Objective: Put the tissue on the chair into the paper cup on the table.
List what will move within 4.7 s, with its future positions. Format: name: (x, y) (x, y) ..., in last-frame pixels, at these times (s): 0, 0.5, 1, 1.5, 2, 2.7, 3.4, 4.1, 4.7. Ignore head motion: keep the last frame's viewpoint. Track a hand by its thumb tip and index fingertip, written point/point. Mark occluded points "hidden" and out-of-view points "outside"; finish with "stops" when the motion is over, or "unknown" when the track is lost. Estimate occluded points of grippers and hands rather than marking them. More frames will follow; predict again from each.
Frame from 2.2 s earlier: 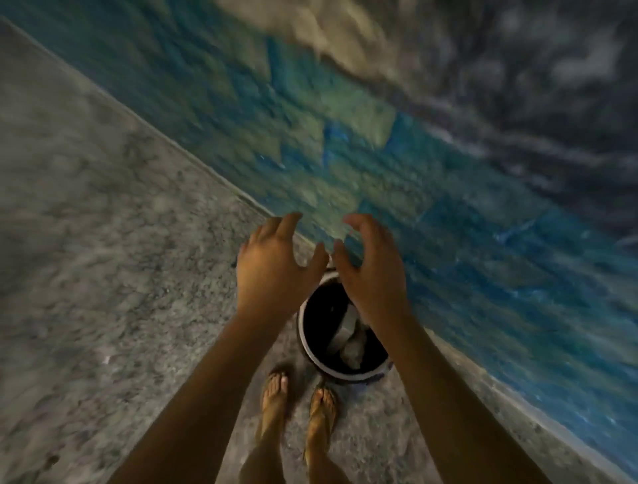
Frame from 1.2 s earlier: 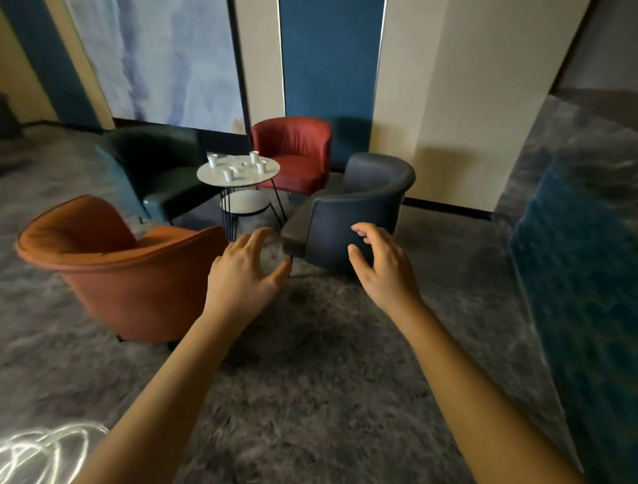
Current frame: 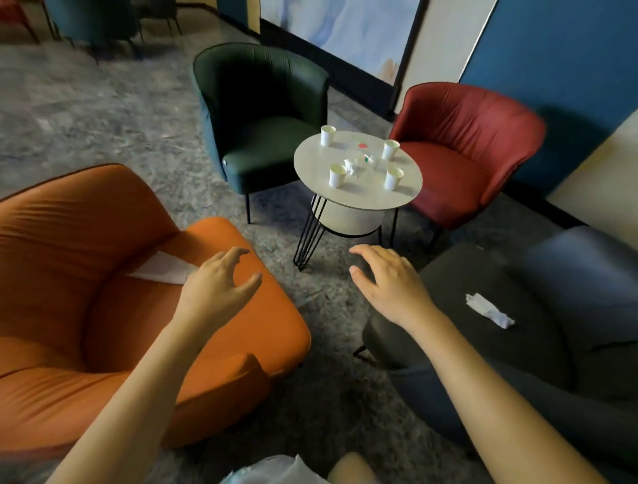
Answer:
flat white tissue sheet: (162, 268) (162, 268) (162, 268) (162, 268) (163, 270) (172, 277) (187, 231) (278, 148) (335, 171)
small tissue wad: hidden (200, 316) (200, 316) (200, 316) (198, 319) (182, 287) (178, 232) hidden hidden
left hand: (259, 270)/(248, 247) (226, 264)/(211, 259) (196, 275)/(180, 280) (179, 290)/(169, 302) (202, 309)/(188, 326) (185, 281)/(172, 285) (178, 226)/(182, 223) (274, 138)/(270, 135) (332, 157)/(332, 153)
right hand: (351, 265)/(350, 247) (265, 233)/(260, 231) (224, 243)/(219, 243) (183, 258)/(176, 257) (184, 267)/(177, 260) (187, 271)/(177, 277) (185, 224)/(176, 221) (270, 145)/(266, 133) (333, 172)/(334, 164)

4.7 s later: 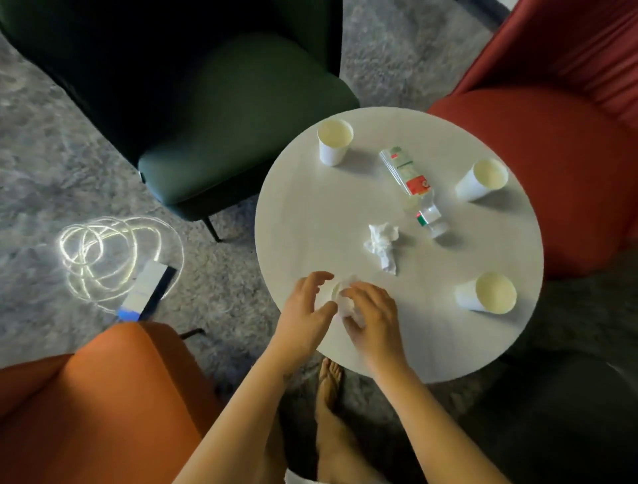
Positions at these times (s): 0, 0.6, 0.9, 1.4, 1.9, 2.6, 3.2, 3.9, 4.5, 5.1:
flat white tissue sheet: (344, 297) (354, 296) (350, 289) (354, 279) (352, 255) hidden hidden hidden hidden hidden
crumpled white tissue: (383, 245) (383, 245) (383, 245) (377, 243) (381, 236) (364, 219) (351, 205) stops
white paper cup: (339, 296) (345, 299) (346, 289) (349, 275) (354, 249) (352, 201) (344, 195) stops
white paper cup: (334, 141) (334, 141) (334, 141) (334, 141) (334, 141) (334, 141) (334, 141) (357, 129) (460, 171) (393, 259)
white paper cup: (482, 180) (482, 180) (482, 180) (482, 180) (482, 180) (482, 180) (482, 180) (482, 174) (455, 216) (397, 272)
left hand: (334, 300)/(336, 273) (348, 298)/(346, 288) (337, 293)/(344, 284) (353, 291)/(348, 253) (364, 263)/(355, 223) (351, 216)/(355, 177) (331, 164)/(335, 113) (375, 138)/(368, 91) (482, 190)/(484, 129) (394, 273)/(411, 230)
right hand: (336, 318)/(341, 294) (349, 313)/(356, 305) (337, 310)/(336, 292) (386, 260)/(383, 228) (376, 239)/(388, 231) (347, 200)/(342, 211) (437, 182)/(459, 168) (469, 180)/(504, 160) (429, 207)/(484, 170) (367, 265)/(422, 231)

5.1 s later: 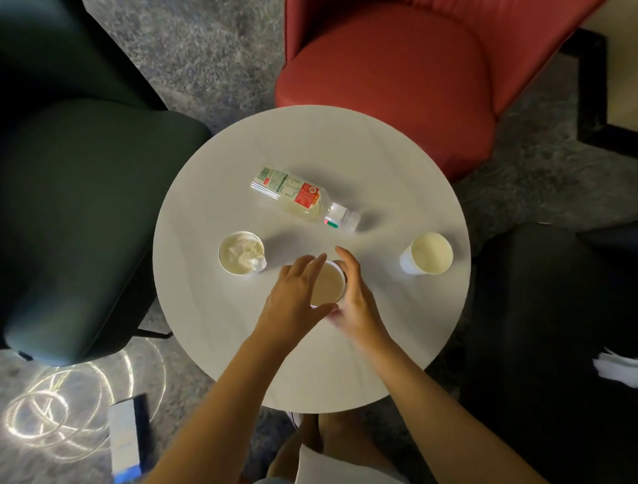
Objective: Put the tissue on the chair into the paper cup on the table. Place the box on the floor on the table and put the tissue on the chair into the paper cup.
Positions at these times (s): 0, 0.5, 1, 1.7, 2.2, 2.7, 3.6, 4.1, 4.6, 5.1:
white paper cup: (241, 253) (241, 253) (241, 253) (262, 245) (293, 240) (318, 248) (337, 249) stops
white paper cup: (327, 283) (323, 271) (337, 272) (324, 275) (336, 273) (343, 271) hidden hidden hidden hidden
white paper cup: (427, 254) (425, 253) (348, 290) (332, 295) (320, 278) hidden hidden hidden hidden hidden
left hand: (336, 301)/(324, 249) (336, 290)/(317, 241) (350, 293)/(335, 238) (277, 255)/(257, 221) (318, 254)/(299, 208) (337, 269)/(327, 217) (336, 253)/(329, 220) (216, 239)/(205, 211) outside outside
right hand: (308, 307)/(334, 247) (403, 262)/(444, 226) (322, 298)/(349, 235) (313, 299)/(335, 245) (319, 289)/(338, 241) (321, 286)/(339, 244) (316, 272)/(342, 218) (253, 242)/(259, 206) outside outside

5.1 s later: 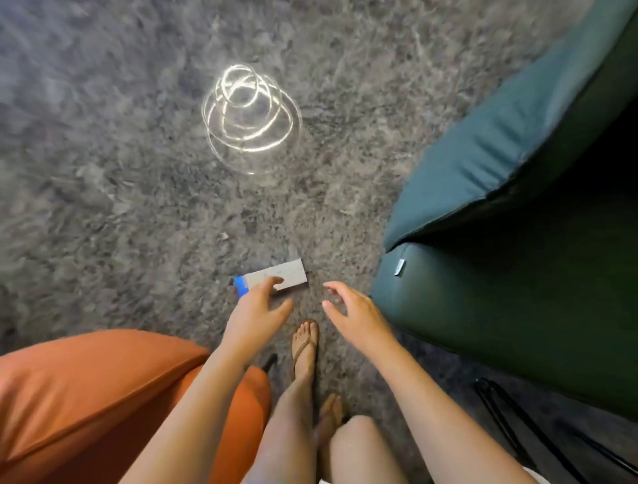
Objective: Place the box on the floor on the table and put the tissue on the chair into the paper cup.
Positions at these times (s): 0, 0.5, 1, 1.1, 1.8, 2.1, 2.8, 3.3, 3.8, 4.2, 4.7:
white and blue Anker box: (271, 277) (271, 277) (272, 281) (272, 282) (271, 244) (380, 234) outside outside outside stops
left hand: (289, 298)/(283, 279) (259, 281)/(247, 270) (257, 290)/(236, 289) (255, 290)/(238, 292) (241, 236)/(208, 216) (367, 219)/(342, 161) outside outside outside outside outside
right hand: (323, 297)/(323, 279) (289, 272)/(289, 257) (295, 280)/(298, 259) (295, 280)/(297, 258) (324, 259)/(335, 201) (422, 285)/(457, 203) outside outside outside outside outside

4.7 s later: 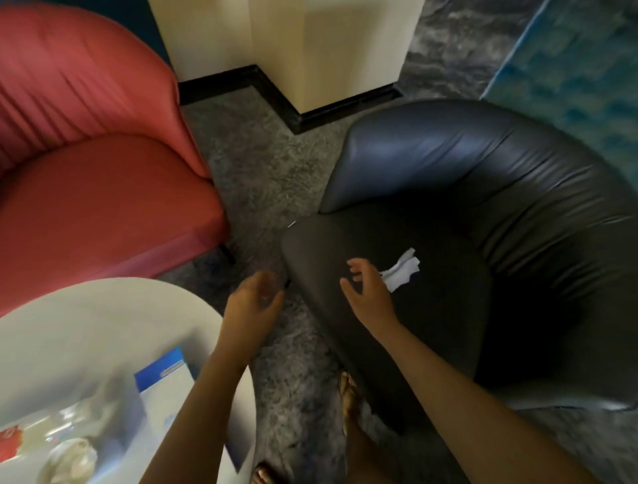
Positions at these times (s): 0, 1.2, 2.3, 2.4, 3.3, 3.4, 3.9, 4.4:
long folded white tissue: (401, 270) (357, 281) outside outside (69, 452) (69, 452) (80, 443) outside
white paper cup: (72, 463) (72, 463) (72, 463) (72, 463) (62, 472) (60, 472) (84, 446) outside
clear plastic bottle: (35, 431) (35, 431) (35, 431) (35, 431) (35, 431) (35, 431) (35, 431) (17, 436)
left hand: (278, 294)/(276, 280) (358, 277)/(350, 263) outside outside outside/(70, 471) outside/(64, 472) (113, 434)/(47, 451) outside
right hand: (341, 278)/(346, 261) (360, 272)/(360, 271) (27, 464)/outside (25, 470)/outside (77, 477)/(82, 469) (80, 478)/(80, 470) (55, 411)/(43, 421) (80, 432)/(64, 406)

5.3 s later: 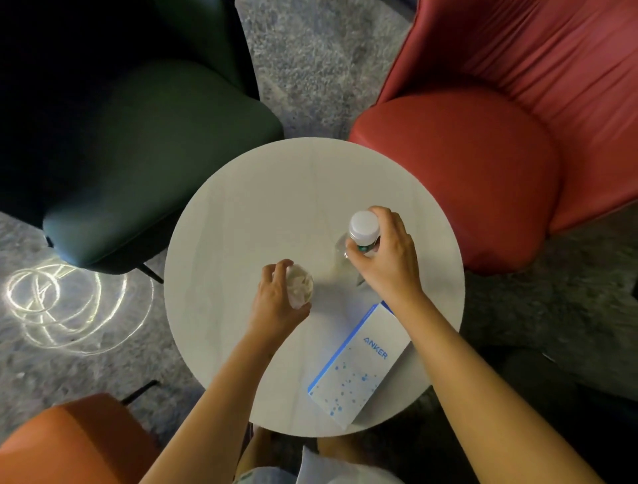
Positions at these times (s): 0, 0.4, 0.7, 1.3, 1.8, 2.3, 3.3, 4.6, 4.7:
long folded white tissue: (298, 285) (298, 288) (297, 289) (296, 292) (296, 292) (294, 292) (290, 291) (338, 240) (360, 234)
white paper cup: (297, 286) (300, 292) (300, 292) (300, 292) (300, 292) (296, 293) (288, 294) (333, 245) (355, 239)
clear plastic bottle: (358, 239) (367, 253) (365, 262) (365, 262) (365, 262) (365, 262) (365, 262) (368, 247) (388, 232)
white and blue Anker box: (361, 361) (361, 361) (361, 361) (376, 350) (365, 363) (245, 300) (264, 271) (316, 196) (341, 186)
left hand: (308, 305)/(294, 265) (322, 312)/(299, 256) (331, 303)/(325, 268) (356, 363)/(348, 330) (361, 377)/(342, 353) (232, 318)/(216, 304) (266, 286)/(246, 279) (307, 224)/(285, 207) (331, 215)/(307, 194)
right hand: (348, 242)/(366, 215) (361, 253)/(385, 226) (358, 271)/(397, 230) (357, 369)/(396, 351) (369, 369)/(399, 359) (249, 302)/(271, 275) (276, 312)/(297, 270) (368, 244)/(383, 219) (392, 226)/(411, 207)

